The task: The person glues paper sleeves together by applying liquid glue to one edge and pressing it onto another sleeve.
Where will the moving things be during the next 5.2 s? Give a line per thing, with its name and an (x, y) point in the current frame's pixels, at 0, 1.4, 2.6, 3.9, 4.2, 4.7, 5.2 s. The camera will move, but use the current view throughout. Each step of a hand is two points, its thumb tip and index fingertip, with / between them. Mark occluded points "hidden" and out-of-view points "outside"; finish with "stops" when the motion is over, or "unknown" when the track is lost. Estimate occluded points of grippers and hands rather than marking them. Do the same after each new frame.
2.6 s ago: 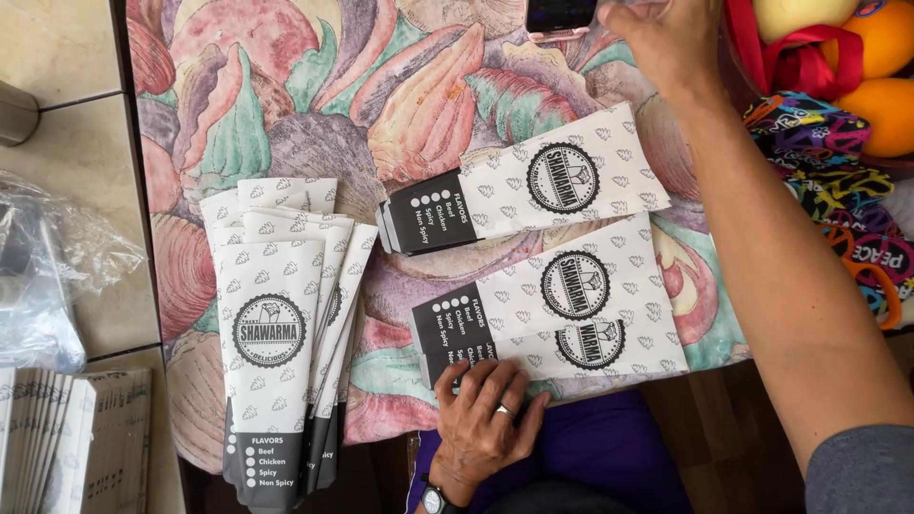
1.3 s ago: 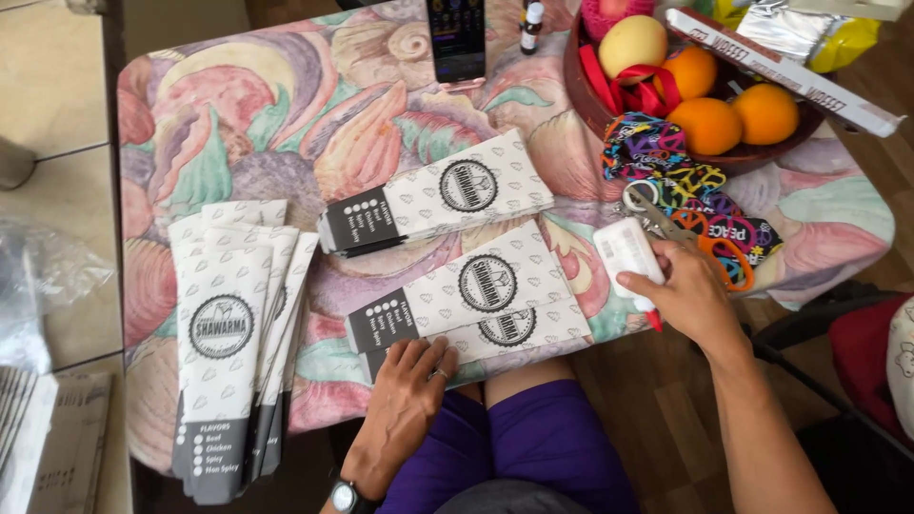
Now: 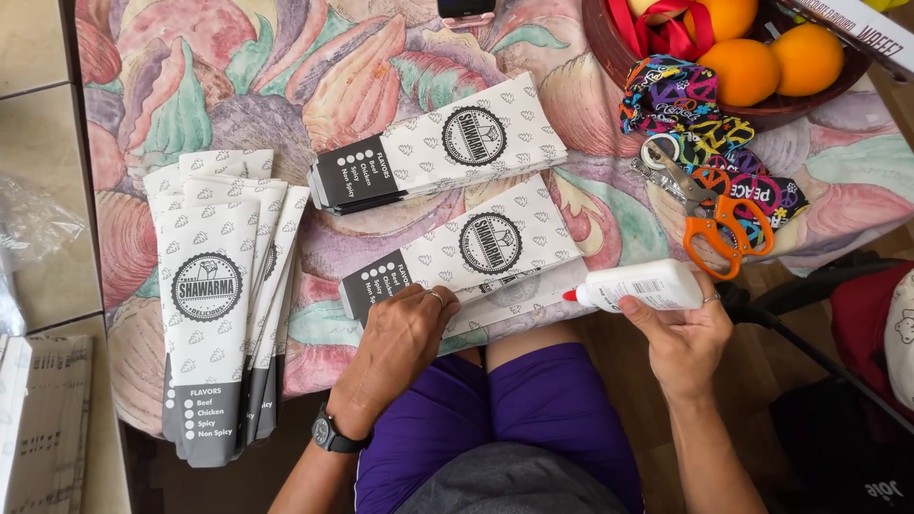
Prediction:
white glue bottle with red tip: (643, 288) (452, 341) (630, 247) (630, 247) (630, 247) (643, 268) (670, 280)
shawarma paper sleeve: (493, 303) (495, 285) (493, 300) (285, 308) (230, 296) (226, 305) (226, 305)
shawarma paper sleeve: (464, 251) (464, 251) (464, 251) (460, 270) (462, 304) (468, 303) (465, 296)
left hand: (454, 305)/(440, 320) (445, 285)/(437, 288) (463, 339)/(467, 324) (256, 341)/(243, 335) (209, 323)/(195, 316) (465, 341)/(456, 312) (454, 319)/(450, 314)
right hand: (627, 299)/(671, 268) (449, 352)/(468, 326) (573, 305)/(570, 305) (530, 297)/(512, 277) (587, 283)/(592, 261) (645, 265)/(655, 246) (676, 291)/(724, 260)

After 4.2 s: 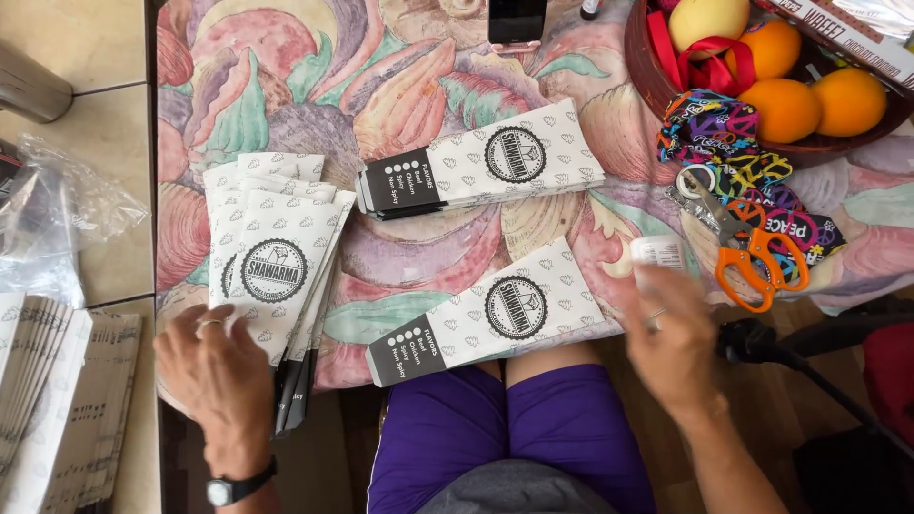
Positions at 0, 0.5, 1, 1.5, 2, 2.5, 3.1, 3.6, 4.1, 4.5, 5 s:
white glue bottle with red tip: (658, 264) (669, 295) (697, 308) (666, 319) (496, 344) (589, 303) (656, 268) stops
shawarma paper sleeve: (488, 317) (494, 317) (492, 309) (500, 305) (488, 290) (493, 298) (492, 310) (489, 313) (445, 293) (265, 285) (261, 280)
shawarma paper sleeve: (486, 161) (486, 161) (486, 161) (486, 161) (486, 161) (486, 161) (486, 161) (486, 161) (521, 54) (490, 159) (483, 150)
left hand: (247, 317)/(236, 309) (489, 354)/(482, 324) (480, 330)/(476, 326) (467, 302)/(456, 303) (458, 282)/(448, 292) (467, 315)/(465, 312) (470, 357)/(496, 334) (464, 370)/(447, 328) (363, 278)/(358, 243) (219, 283)/(195, 267) (459, 223)/(444, 130)
right hand: (613, 306)/(619, 285) (670, 293)/(681, 275) (702, 320)/(751, 293) (663, 330)/(704, 306) (502, 354)/(529, 326) (585, 315)/(621, 277) (536, 360)/(535, 324) (611, 228)/(613, 208) (567, 52)/(576, 19) (548, 157)/(548, 157) (556, 196)/(541, 148)

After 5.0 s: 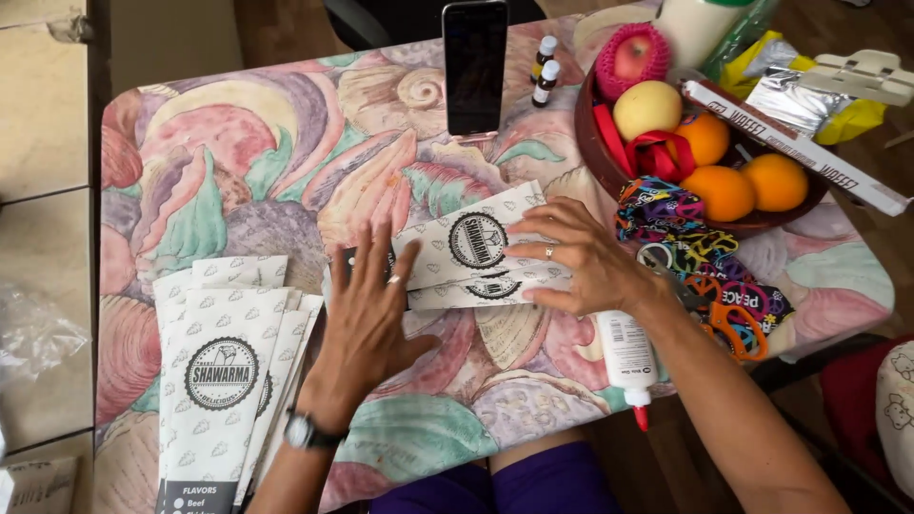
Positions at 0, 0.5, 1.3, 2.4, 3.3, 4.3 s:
orange-handled scissors: (718, 310) (718, 310) (719, 325) (554, 286) (388, 304) (402, 300)
shawarma paper sleeve: (450, 247) (462, 255) stops
left hand: (430, 328)/(410, 243) (440, 318)/(436, 208) (435, 325)/(406, 247) (412, 352)/(416, 349) (366, 359)/(365, 351) (424, 327)/(403, 301)
right hand: (526, 297)/(508, 251) (531, 303)/(469, 202) (698, 290)/(702, 261) (562, 235)/(557, 224) (458, 272)/(459, 254) (664, 278)/(684, 247)

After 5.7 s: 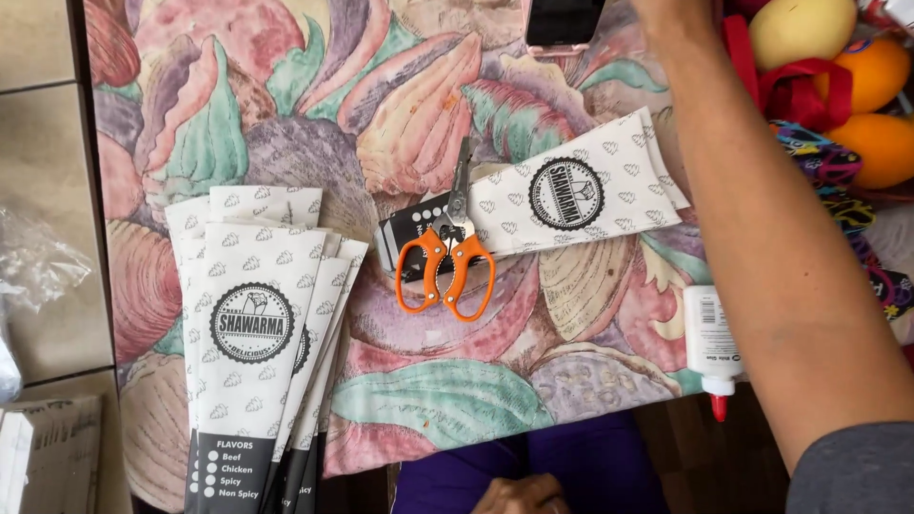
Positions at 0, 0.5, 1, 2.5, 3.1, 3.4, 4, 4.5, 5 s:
white glue bottle with red tip: (711, 337) (711, 337) (711, 337) (724, 351) (823, 380) (722, 389) (687, 398) (526, 444) (779, 352)
shawarma paper sleeve: (536, 201) (536, 201) (536, 201) (564, 367) (567, 367) (573, 367) (568, 365) (574, 358) (569, 376)
left hand: (558, 491)/(556, 509) (535, 478)/(515, 473) (554, 494)/(545, 470) (546, 428)/(550, 414) (535, 407)/(537, 408) (536, 388)/(525, 387) (529, 372)/(514, 365) (529, 365)/(520, 360) (546, 428)/(554, 411)

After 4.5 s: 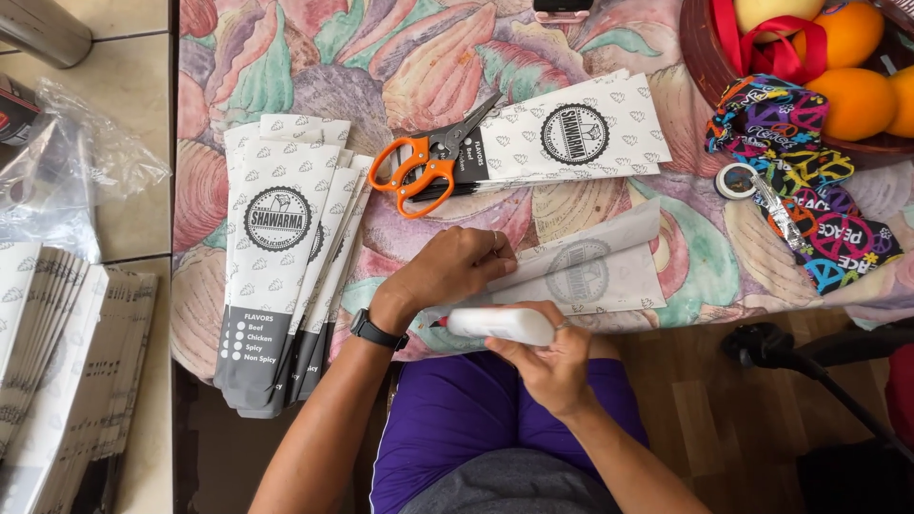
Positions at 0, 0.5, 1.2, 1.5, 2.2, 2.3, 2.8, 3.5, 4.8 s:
white glue bottle with red tip: (500, 326) (743, 275) (735, 265) (735, 265) (735, 265) (735, 265) (735, 265) (725, 278) (655, 319)
shawarma paper sleeve: (554, 274) (545, 280) (547, 283) (547, 279) (282, 258) (280, 258) (277, 250) stops
shawarma paper sleeve: (546, 140) (546, 140) (546, 140) (546, 140) (546, 140) (546, 139) (566, 168) (555, 283) (556, 277)
left hand: (510, 267)/(504, 268) (520, 315)/(526, 300) (467, 357)/(489, 314) (488, 346)/(461, 308) (252, 298)/(227, 283) (248, 293)/(223, 281) (337, 263)/(317, 246) (524, 325)/(523, 297) (507, 277)/(486, 284)
right hand: (486, 337)/(504, 313) (763, 263)/(797, 243) (622, 349)/(645, 302) (623, 334)/(638, 304) (579, 181)/(567, 162) (594, 176)/(576, 175) (617, 203)/(590, 198) (732, 288)/(753, 263) (653, 330)/(687, 315)

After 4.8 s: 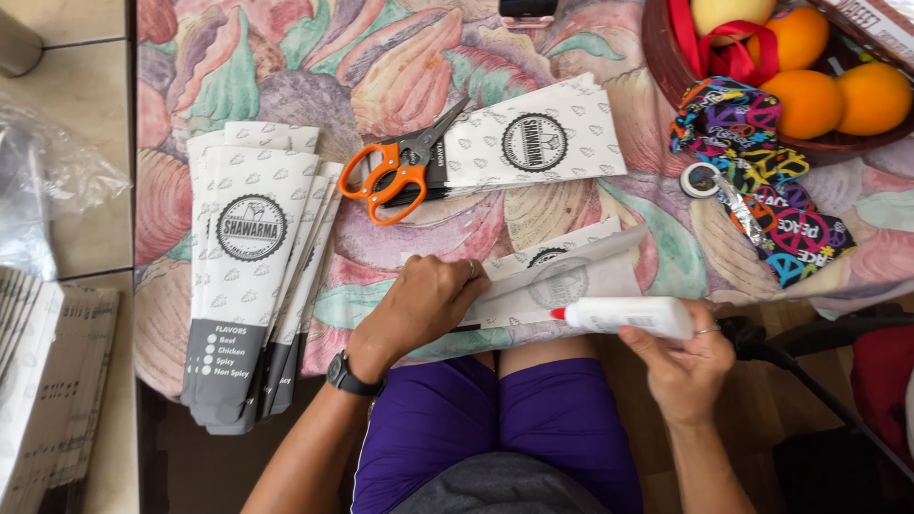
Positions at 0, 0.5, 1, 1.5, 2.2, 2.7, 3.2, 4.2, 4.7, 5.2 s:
white glue bottle with red tip: (628, 317) (483, 329) (715, 271) (704, 271) (704, 271) (704, 271) (704, 271) (704, 271) (703, 283) (782, 319)
shawarma paper sleeve: (531, 278) (530, 274) (527, 286) (531, 285) (530, 286) (313, 267) (256, 287) stops
shawarma paper sleeve: (507, 148) (507, 148) (507, 148) (507, 148) (507, 148) (507, 148) (504, 151) (538, 282) (562, 281) (561, 277)
left hand: (483, 280)/(463, 287) (479, 270)/(473, 274) (494, 338)/(510, 309) (475, 342)/(520, 316) (497, 356)/(510, 321) (273, 310)/(242, 285) (304, 276)/(289, 258) (438, 260)/(464, 238) (527, 324)/(516, 298) (505, 309)/(512, 305)
right hand: (628, 328)/(659, 312) (475, 340)/(497, 317) (738, 259)/(764, 240) (567, 353)/(576, 308) (626, 334)/(634, 299) (548, 196)/(549, 162) (565, 183)/(552, 163) (570, 316)/(565, 307) (708, 288)/(731, 261) (781, 331)/(816, 306)

